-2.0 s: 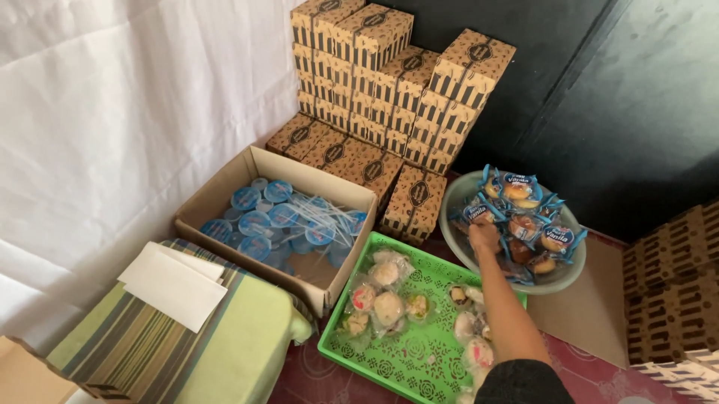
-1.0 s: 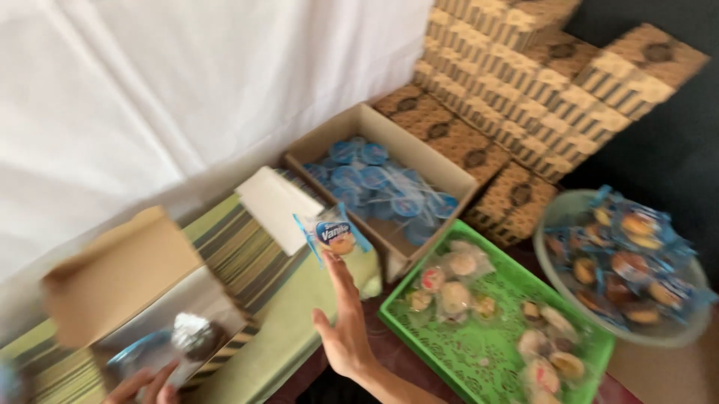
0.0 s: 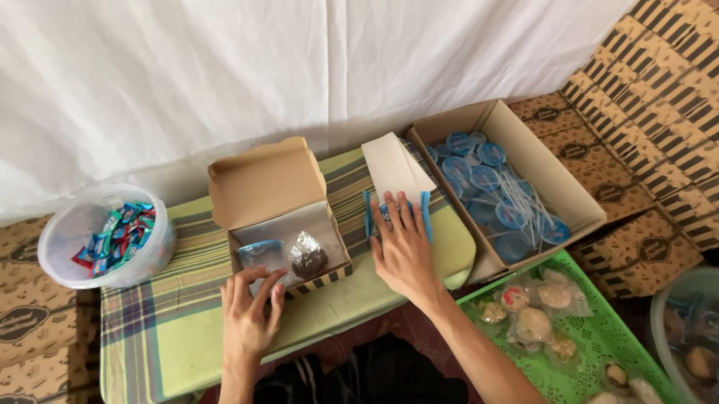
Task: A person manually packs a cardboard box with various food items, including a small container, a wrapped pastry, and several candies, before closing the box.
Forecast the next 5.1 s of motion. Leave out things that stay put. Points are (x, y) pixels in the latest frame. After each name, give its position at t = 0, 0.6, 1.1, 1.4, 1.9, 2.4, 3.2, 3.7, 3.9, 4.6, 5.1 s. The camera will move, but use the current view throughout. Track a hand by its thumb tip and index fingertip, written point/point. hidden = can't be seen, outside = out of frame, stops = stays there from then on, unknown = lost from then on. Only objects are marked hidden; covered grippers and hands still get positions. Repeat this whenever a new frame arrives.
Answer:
blue-wrapped vanilla pastry: (398, 215) (384, 215) (378, 232) (381, 236) (349, 224) (244, 262) (253, 259) (238, 266) (249, 261) (249, 261) (255, 254)
printed cardboard snack box with food: (283, 227) (274, 228) (264, 234) (264, 238) (256, 241) (246, 247) stops
right hand: (374, 238)/(375, 201) (390, 212)/(391, 186) (406, 222)/(389, 192) (399, 227)/(388, 200) (385, 200)/(385, 191) (282, 221)/(290, 226) (287, 234)/(293, 234) (286, 218)/(282, 202) (312, 215)/(300, 212) (303, 216)/(292, 224) (319, 213)/(300, 220)

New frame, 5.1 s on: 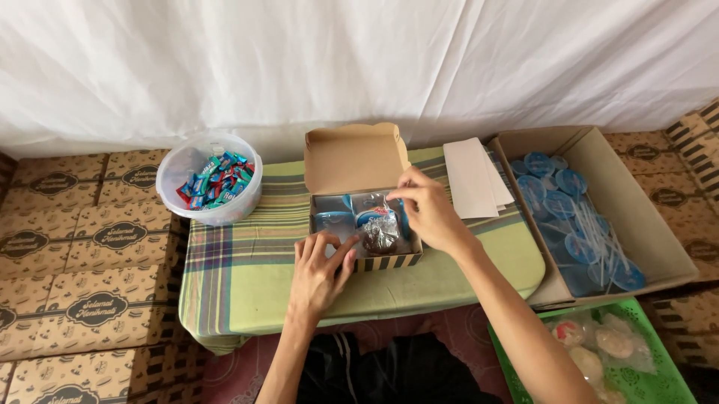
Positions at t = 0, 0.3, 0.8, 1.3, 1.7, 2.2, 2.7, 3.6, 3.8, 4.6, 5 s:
printed cardboard snack box with food: (362, 206) (361, 207) (361, 207) (362, 209) (370, 219) (360, 210) stops
teal Relaxa candy: hidden hidden hidden hidden hidden hidden hidden hidden hidden (221, 150) (254, 143)
left hand: (353, 251)/(356, 238) (354, 251)/(357, 237) (340, 247)/(335, 225) (329, 244)/(333, 207) (335, 270)/(332, 235) (325, 253)/(328, 216) (348, 201)/(331, 219) (233, 184)/(245, 168) (231, 185)/(236, 164) (226, 165)/(233, 143) (268, 155)/(267, 137)
right hand: (406, 198)/(387, 200) (377, 226)/(362, 211) (379, 219)/(370, 217) (389, 234)/(391, 190) (406, 254)/(398, 224) (402, 235)/(390, 208) (406, 226)/(393, 204) (410, 215)/(393, 195) (407, 216)/(394, 198) stops

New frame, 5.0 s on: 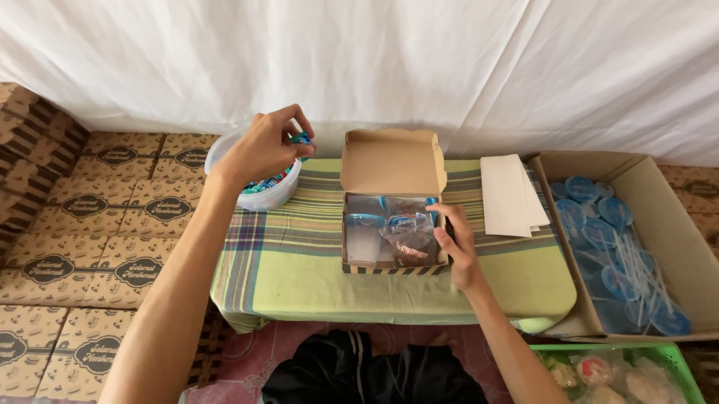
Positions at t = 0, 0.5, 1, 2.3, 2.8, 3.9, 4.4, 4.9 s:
teal Relaxa candy: (300, 139) (366, 170) (391, 209) (413, 217) (412, 216) (412, 213) stops
left hand: (311, 152)/(312, 135) (373, 170)/(385, 163) (396, 200)/(400, 198) (399, 223)/(410, 198) (403, 220)/(412, 199) (401, 213)/(408, 202) (324, 178)/(339, 193) (337, 192)/(344, 187)
right hand: (438, 227)/(427, 210) (440, 229)/(427, 211) (450, 228)/(442, 193) (446, 227)/(441, 203) stops

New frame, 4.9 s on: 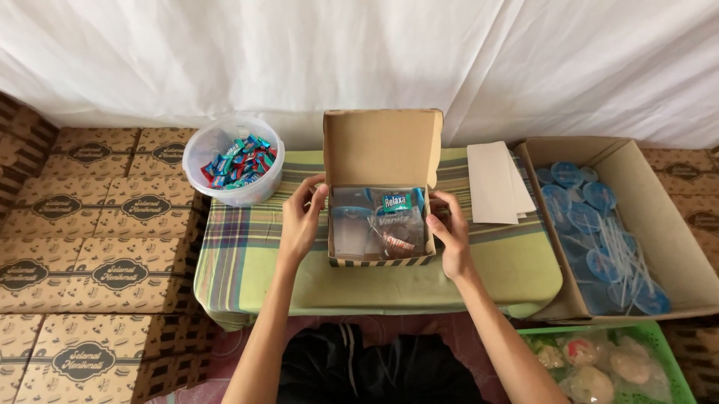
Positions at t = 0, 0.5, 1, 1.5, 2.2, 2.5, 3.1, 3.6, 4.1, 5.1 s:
printed cardboard snack box with food: (381, 204) (382, 206) (383, 203) (380, 200) (381, 201) (378, 202) (381, 206) (388, 221) (384, 222) (382, 222)
left hand: (324, 185)/(331, 179) (325, 194)/(327, 183) (323, 190)/(332, 185) (328, 195)/(320, 177) (331, 209)/(340, 178) (312, 183)/(304, 160) (321, 198)/(327, 174) (317, 202)/(331, 184) (330, 230)/(313, 191) (377, 266)/(351, 228)
right hand: (426, 217)/(427, 195) (430, 217)/(430, 218) (429, 216)/(428, 214) (424, 214)/(432, 184) (424, 223)/(428, 179) (425, 223)/(426, 191) (431, 213)/(426, 194) (435, 215)/(433, 192) (442, 206)/(433, 185) (424, 225)/(425, 185)

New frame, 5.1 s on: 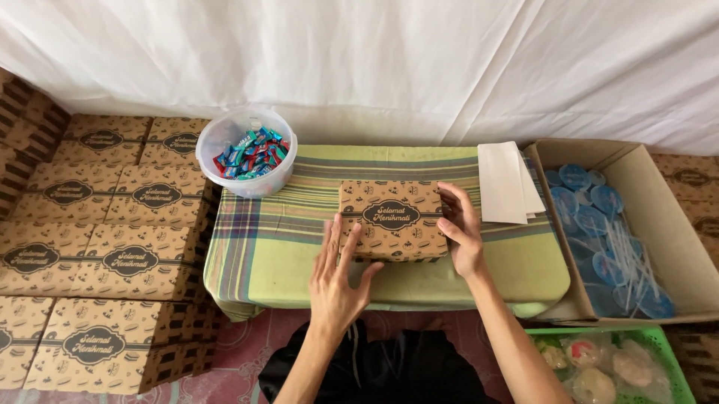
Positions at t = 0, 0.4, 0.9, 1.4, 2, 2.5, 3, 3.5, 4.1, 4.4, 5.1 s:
printed cardboard snack box with food: (392, 220) (390, 221) (396, 221) (397, 223) (394, 197) (220, 149) (74, 153) (81, 153) (61, 130) (63, 122) (65, 119)
left hand: (385, 263)/(361, 225) (420, 224)/(415, 185) (352, 192)/(349, 177) (372, 213)/(338, 194) (402, 234)/(322, 210) (245, 186)/(160, 203) (61, 155)/outside (74, 156)/(51, 184) (116, 147)/(100, 148) (114, 143)/(97, 142) (116, 167)/(96, 143)
right hand: (435, 224)/(436, 185) (437, 217)/(435, 182) (434, 217)/(431, 182) (431, 224)/(440, 184) (461, 216)/(447, 174) (443, 227)/(418, 211) (429, 232)/(409, 217) (420, 238)/(404, 222) (418, 240)/(403, 223) (416, 239)/(403, 223) (423, 236)/(410, 221)

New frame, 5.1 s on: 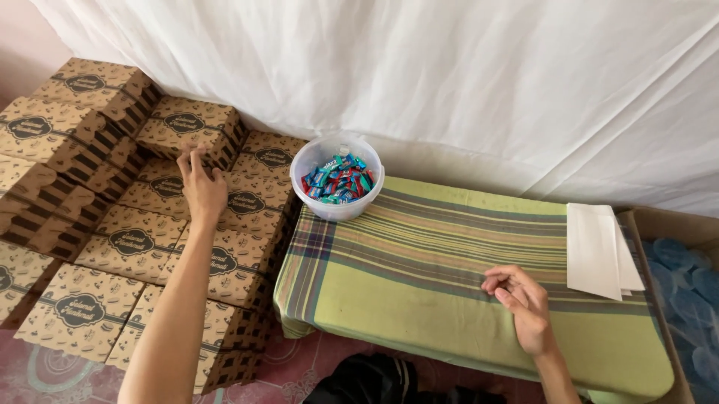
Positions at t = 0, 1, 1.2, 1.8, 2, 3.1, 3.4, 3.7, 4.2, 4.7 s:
printed cardboard snack box with food: (190, 131) (240, 154) stops
printed cardboard snack box: hidden hidden hidden outside outside hidden hidden outside (688, 296) (501, 263)
left hand: (215, 175)/(204, 152) (493, 293)/(483, 250) (549, 307)/(534, 244) (664, 387)/(682, 353) (694, 388)/(717, 373) (630, 383)/(608, 370) (652, 383)/(626, 371) (709, 390)/(705, 370) (584, 301)/(561, 269) (451, 247)/(455, 222)
right hand: (500, 295)/(487, 276) (545, 328)/(525, 256) (544, 353)/(504, 300) outside/(718, 330) outside outside outside outside (556, 367)/(592, 327) (455, 374)/(440, 314)

